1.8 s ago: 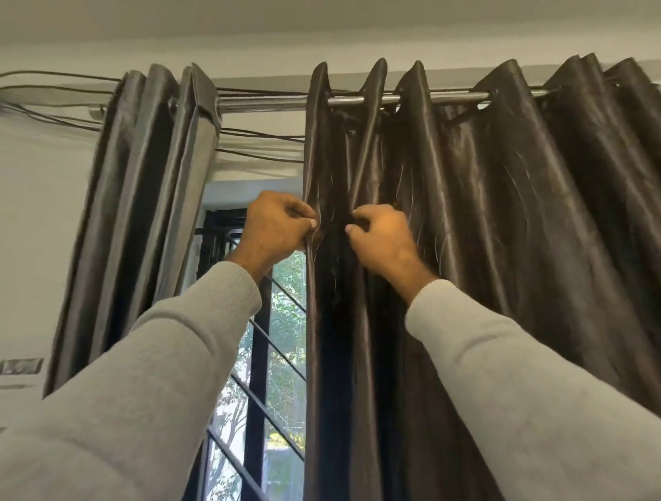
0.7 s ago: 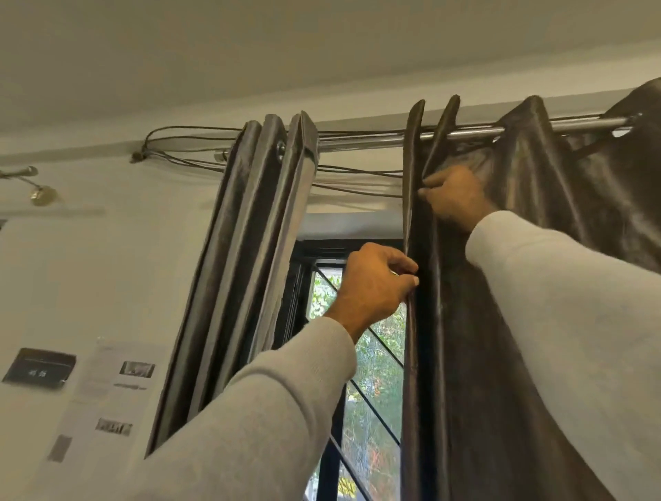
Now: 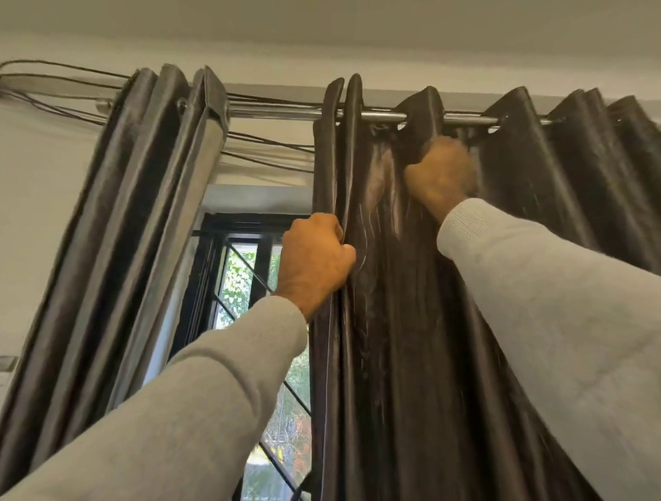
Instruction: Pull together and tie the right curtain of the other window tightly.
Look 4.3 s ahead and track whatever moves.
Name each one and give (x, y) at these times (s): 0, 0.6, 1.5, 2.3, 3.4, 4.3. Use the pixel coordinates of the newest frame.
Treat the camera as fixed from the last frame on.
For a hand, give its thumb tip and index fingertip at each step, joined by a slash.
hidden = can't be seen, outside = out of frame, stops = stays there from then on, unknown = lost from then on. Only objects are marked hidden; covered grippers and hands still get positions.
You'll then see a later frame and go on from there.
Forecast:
dark brown curtain: (423, 300) (388, 285) (377, 293) (369, 283) (352, 294) (352, 303)
left hand: (345, 243)/(339, 241) (334, 245)/(339, 239) (353, 247)/(348, 260) (356, 265)/(359, 257) (361, 279)/(356, 285) (377, 307)/(354, 322)
right hand: (406, 168)/(422, 158) (351, 181)/(352, 177) (328, 192)/(331, 196) (348, 187)/(350, 190) (312, 168)/(356, 174) (344, 250)/(345, 241)

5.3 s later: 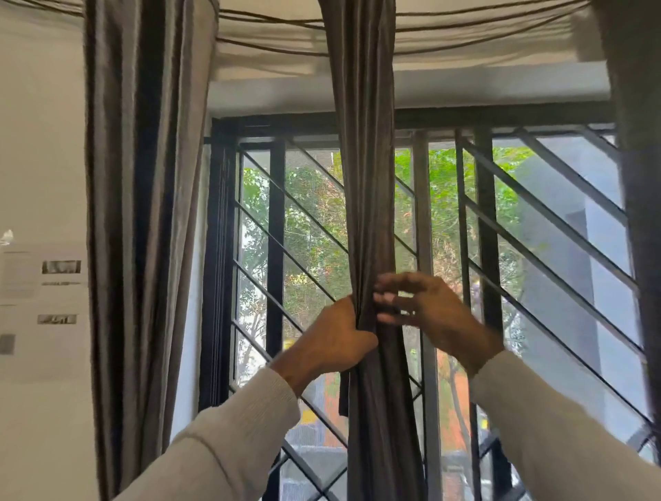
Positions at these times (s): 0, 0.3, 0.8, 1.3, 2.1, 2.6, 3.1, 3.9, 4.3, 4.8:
dark brown curtain: (372, 253) (371, 272) (366, 284) (356, 295) (357, 277) (353, 281) (361, 289) (363, 302) (368, 315) (373, 335)
dark fabric curtain tie strap: (344, 395) (344, 395) (344, 395) (344, 395) (344, 395) (344, 395) (344, 395) (377, 367) (379, 373) (340, 373)
left hand: (375, 342)/(377, 320) (362, 372)/(377, 365) (371, 364)/(366, 371) (369, 411)/(365, 397) (358, 378)/(343, 381) (356, 400)/(349, 398) (367, 405)/(361, 400) (363, 399)/(357, 408) (369, 397)/(366, 401) (339, 388)/(312, 383)
right hand: (387, 302)/(380, 287) (372, 395)/(376, 369) (363, 443)/(362, 416) (384, 452)/(378, 439) (385, 455)/(382, 441) outside/(352, 493) (393, 458)/(376, 423) (381, 442)/(369, 414) (345, 443)/(365, 411) (377, 425)/(372, 421)

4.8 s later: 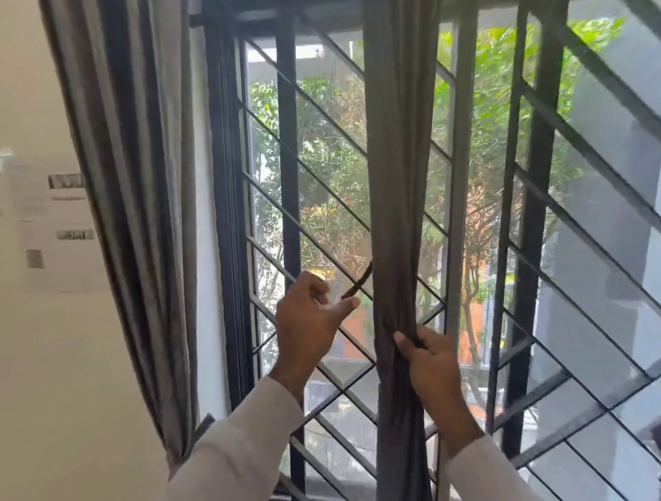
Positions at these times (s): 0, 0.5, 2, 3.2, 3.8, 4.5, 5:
dark brown curtain: (396, 248) (395, 252) (408, 291) (407, 311) (411, 310) (404, 313) (409, 311)
dark fabric curtain tie strap: (359, 282) (363, 292) (424, 280) (420, 276) (423, 277) (414, 284) (421, 272)
left hand: (358, 299)/(330, 293) (360, 300)/(357, 296) (417, 270)/(413, 267) (411, 295)/(398, 280) (410, 261)/(395, 260) (408, 290)/(397, 279) (400, 293)/(386, 286)
right hand: (397, 335)/(392, 330) (400, 333)/(393, 327) (408, 342)/(414, 333) (435, 283)/(433, 274) (441, 283)/(440, 281) (409, 294)/(415, 284) (434, 277)/(439, 258)

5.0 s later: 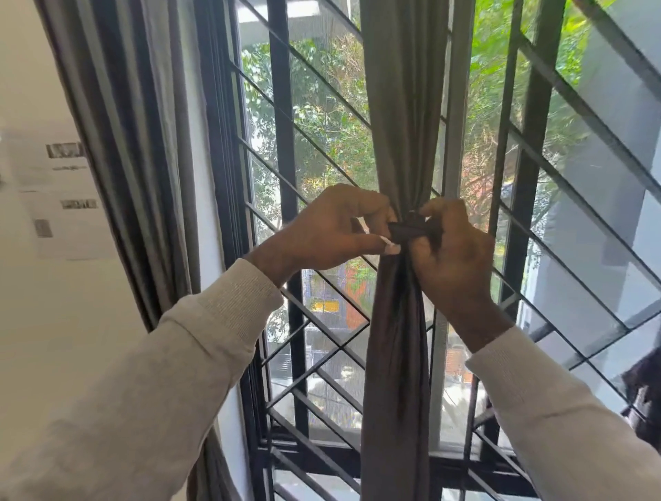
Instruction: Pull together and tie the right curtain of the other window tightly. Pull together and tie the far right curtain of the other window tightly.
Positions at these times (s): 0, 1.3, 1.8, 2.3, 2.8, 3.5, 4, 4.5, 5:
dark brown curtain: (398, 263) (410, 265) outside stops
dark brown curtain: (649, 403) (649, 403) (649, 403) (649, 403) (649, 403) (649, 403) (649, 403) (649, 403) outside
dark fabric curtain tie strap: (410, 228) (410, 229) (400, 223) (388, 223) stops
left hand: (390, 247)/(377, 241) (379, 250)/(388, 255) (363, 256)/(364, 267) (365, 316)/(363, 320) (524, 469)/(522, 469) outside outside outside outside
right hand: (422, 231)/(426, 212) (424, 218)/(432, 200) (424, 179)/(449, 146) (434, 289)/(442, 287) outside outside outside outside outside

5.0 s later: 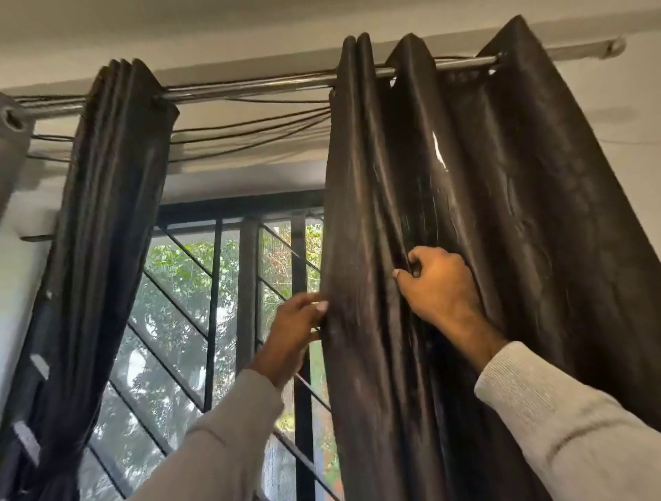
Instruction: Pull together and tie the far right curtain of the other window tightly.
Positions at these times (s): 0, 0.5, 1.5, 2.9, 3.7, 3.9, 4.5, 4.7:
dark brown curtain: (465, 279) (414, 262) (400, 277) (379, 284) (382, 301) (382, 302) stops
left hand: (322, 309)/(328, 307) (256, 312)/(257, 319) (298, 301)/(280, 303) (298, 304)/(303, 318) (290, 326)/(275, 279) (289, 336)/(291, 300) (286, 332)/(272, 300) (288, 333)/(282, 297)
right hand: (394, 270)/(410, 275) (363, 262)/(386, 269) (281, 227)/(284, 238) (289, 216)/(284, 212) (309, 232)/(300, 215) (302, 234)/(288, 222) (274, 234)/(294, 229) (273, 237)/(287, 236)

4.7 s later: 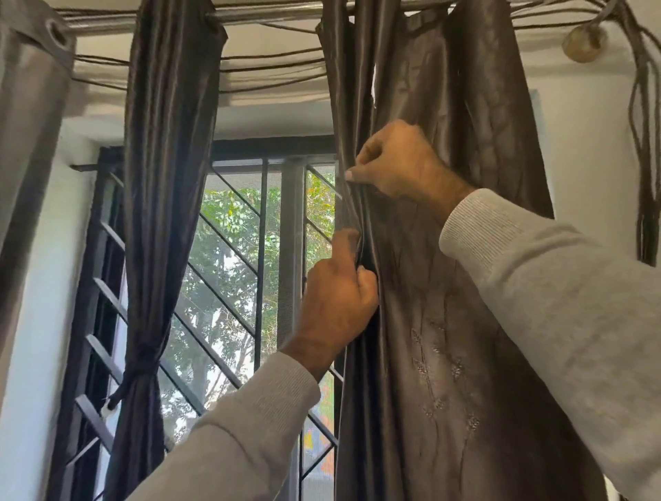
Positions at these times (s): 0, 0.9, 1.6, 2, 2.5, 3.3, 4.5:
dark brown curtain: (439, 253) (442, 241) (382, 241) (396, 252) (399, 273) (387, 280) (388, 410)
left hand: (363, 266)/(358, 232) (380, 261)/(377, 262) (368, 266)/(368, 273) (379, 271)/(371, 280) (406, 262)/(389, 280) (378, 306)/(386, 298) (406, 446)/(394, 456)
right hand: (348, 172)/(361, 173) (486, 157)/(505, 153) (377, 182)/(384, 177) (389, 210)/(394, 203) (373, 219)/(365, 216) (393, 260)/(382, 259) outside/(391, 487)

